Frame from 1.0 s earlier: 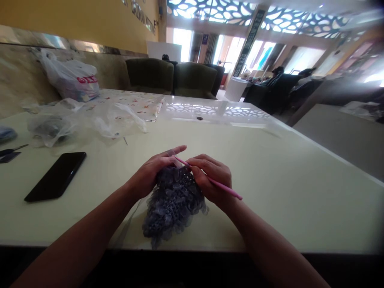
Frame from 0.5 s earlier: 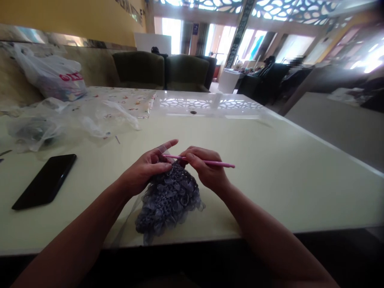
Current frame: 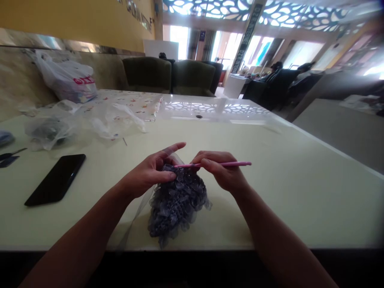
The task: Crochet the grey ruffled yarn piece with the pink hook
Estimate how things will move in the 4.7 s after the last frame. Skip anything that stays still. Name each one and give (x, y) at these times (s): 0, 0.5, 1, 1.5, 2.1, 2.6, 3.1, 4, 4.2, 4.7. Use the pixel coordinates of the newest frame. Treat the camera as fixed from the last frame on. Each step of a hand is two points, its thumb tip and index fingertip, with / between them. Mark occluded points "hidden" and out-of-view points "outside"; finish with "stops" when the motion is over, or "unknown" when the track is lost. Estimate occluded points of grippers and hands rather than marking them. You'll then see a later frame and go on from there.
grey ruffled crochet piece: (176, 203) (174, 199) (177, 201) (170, 204) (184, 209) (181, 208) (175, 207) (176, 205) (172, 195) (165, 183)
pink crochet hook: (213, 165) (215, 170) (192, 182) (208, 182) (203, 174) (204, 172) (195, 184) (202, 164) (193, 152) (199, 149)
sheer grey ribbon yarn strand: (133, 222) (130, 222) (129, 226) (128, 230) (137, 226) (132, 228) (134, 231) (137, 229) (131, 230) (131, 227)
left hand: (178, 176)/(183, 145) (177, 174)/(182, 144) (183, 168)/(176, 142) (173, 169)/(181, 143) (185, 173)/(191, 156) (181, 160)/(179, 139) (183, 166)/(187, 151) (174, 151)/(173, 165) (164, 147)/(166, 161) (185, 149)/(178, 158)
right hand: (200, 161)/(193, 171) (198, 166)/(190, 174) (187, 167)/(188, 177) (189, 173)/(186, 174) (188, 167)/(187, 169) (189, 165)/(189, 170) (186, 169)/(186, 173) (184, 167)/(182, 171) (181, 173)/(179, 177) (189, 167)/(183, 165)

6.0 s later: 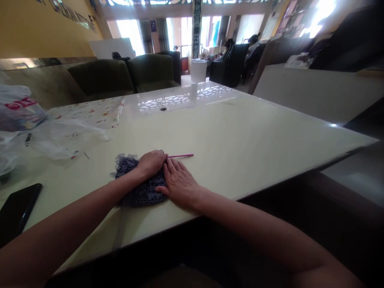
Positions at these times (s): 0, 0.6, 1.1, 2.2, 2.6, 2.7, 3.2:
grey ruffled crochet piece: (143, 182) (137, 189) (134, 205) (144, 207) (143, 207) (138, 204) (147, 207)
pink crochet hook: (179, 156) (170, 144) (174, 176) (175, 167) (175, 169) (169, 172) (169, 178)
sheer grey ribbon yarn strand: (121, 226) (115, 233) (93, 252) (97, 272) (100, 264) (97, 255) hidden
left hand: (166, 154)/(163, 161) (149, 149)/(150, 153) (151, 168)/(151, 165) (110, 168)/(123, 158) (122, 185)/(131, 170) (122, 183)/(130, 172) (166, 226)/(170, 198)
right hand: (155, 187)/(163, 162) (154, 150)/(155, 150) (152, 166)/(154, 170) (158, 163)/(161, 171) (159, 164)/(161, 171) (154, 170)/(158, 175) (155, 172)/(162, 180)

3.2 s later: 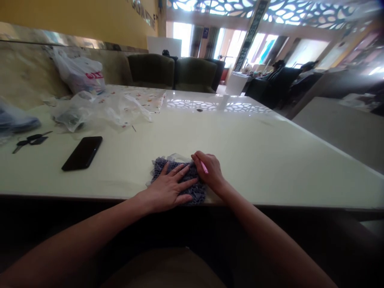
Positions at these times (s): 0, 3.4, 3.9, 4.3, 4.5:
grey ruffled crochet piece: (179, 181) hidden (204, 178) (201, 160) (207, 151)
pink crochet hook: (202, 165) hidden (220, 151) (232, 132) (234, 128)
sheer grey ribbon yarn strand: hidden hidden (172, 189) (143, 132) (130, 167)

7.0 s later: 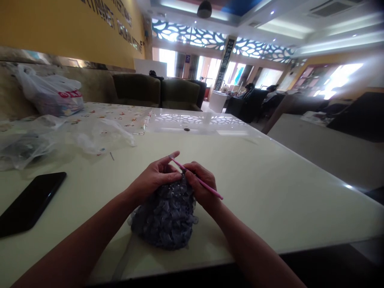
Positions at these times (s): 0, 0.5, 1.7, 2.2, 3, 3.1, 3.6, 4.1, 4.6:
grey ruffled crochet piece: (166, 214) (160, 217) (156, 214) (158, 212) (159, 206) (162, 209) (159, 208) (166, 216) (165, 213)
pink crochet hook: (197, 178) (200, 176) (206, 183) (204, 186) (196, 193) (192, 197) (202, 188) (204, 185) (199, 188)
sheer grey ribbon yarn strand: (124, 258) (119, 258) (112, 256) (116, 255) (121, 252) (124, 253) (119, 255) (120, 258) (119, 252)
left hand: (182, 173)/(180, 153) (175, 185)/(182, 156) (177, 173)/(184, 157) (176, 183)/(182, 155) (177, 178)/(178, 155) (179, 176)/(178, 156) (173, 175)/(180, 158) (181, 180)/(187, 168) (181, 175)/(175, 152)
right hand: (186, 173)/(181, 172) (190, 170)/(182, 177) (185, 178)/(177, 181) (185, 175)/(176, 175) (181, 176)/(184, 185) (182, 174)/(184, 184) (183, 178)/(179, 180) (186, 173)/(185, 177) (181, 179)/(181, 180)

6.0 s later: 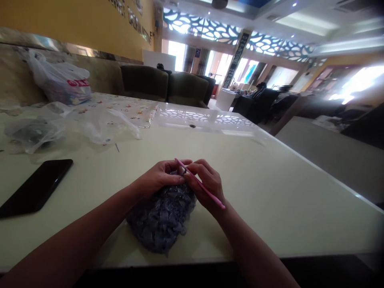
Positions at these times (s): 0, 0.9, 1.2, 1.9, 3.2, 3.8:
grey ruffled crochet piece: (162, 214) (158, 200) (158, 196) (162, 203) (161, 214) (153, 215)
pink crochet hook: (200, 184) (209, 178) (206, 183) (202, 187) (198, 188) (199, 188)
sheer grey ribbon yarn strand: (113, 248) (107, 237) (107, 234) (111, 242) (115, 245) (102, 252)
left hand: (187, 180)/(193, 164) (173, 175)/(182, 163) (173, 171)/(182, 156) (175, 169)/(182, 156) (183, 178)/(178, 149) (170, 174)/(178, 149)
right hand: (188, 173)/(185, 173) (193, 173)/(185, 178) (189, 174)/(184, 180) (186, 175)/(185, 179) (181, 178)/(182, 185) (187, 179)/(186, 186)

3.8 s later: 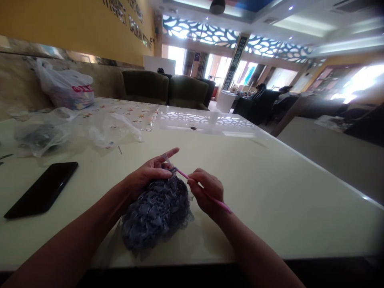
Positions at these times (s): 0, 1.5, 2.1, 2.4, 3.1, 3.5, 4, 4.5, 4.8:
grey ruffled crochet piece: (157, 214) (165, 202) (164, 205) (166, 203) (174, 207) (165, 216) (159, 218) (167, 220) (169, 216)
pink crochet hook: (202, 188) (202, 188) (209, 183) (208, 176) (208, 178) (200, 190) (197, 196) (200, 188) (208, 186)
sheer grey ribbon yarn strand: (109, 250) (119, 239) (120, 240) (123, 237) (125, 234) (120, 245) (112, 251) (116, 251) (115, 248)
left hand: (173, 175)/(180, 150) (176, 177)/(182, 157) (171, 174)/(181, 159) (173, 172)/(180, 159) (175, 166)/(177, 151) (183, 180)/(177, 149) (172, 176)/(181, 155) (185, 184)/(190, 174) (179, 174)/(187, 172)
right hand: (190, 179)/(189, 186) (185, 175)/(185, 183) (192, 173)/(189, 181) (196, 170)/(193, 178) (197, 168)/(196, 176) (184, 181)/(184, 186) (187, 185)/(185, 188) (186, 179)/(184, 181) (192, 174)/(187, 179)

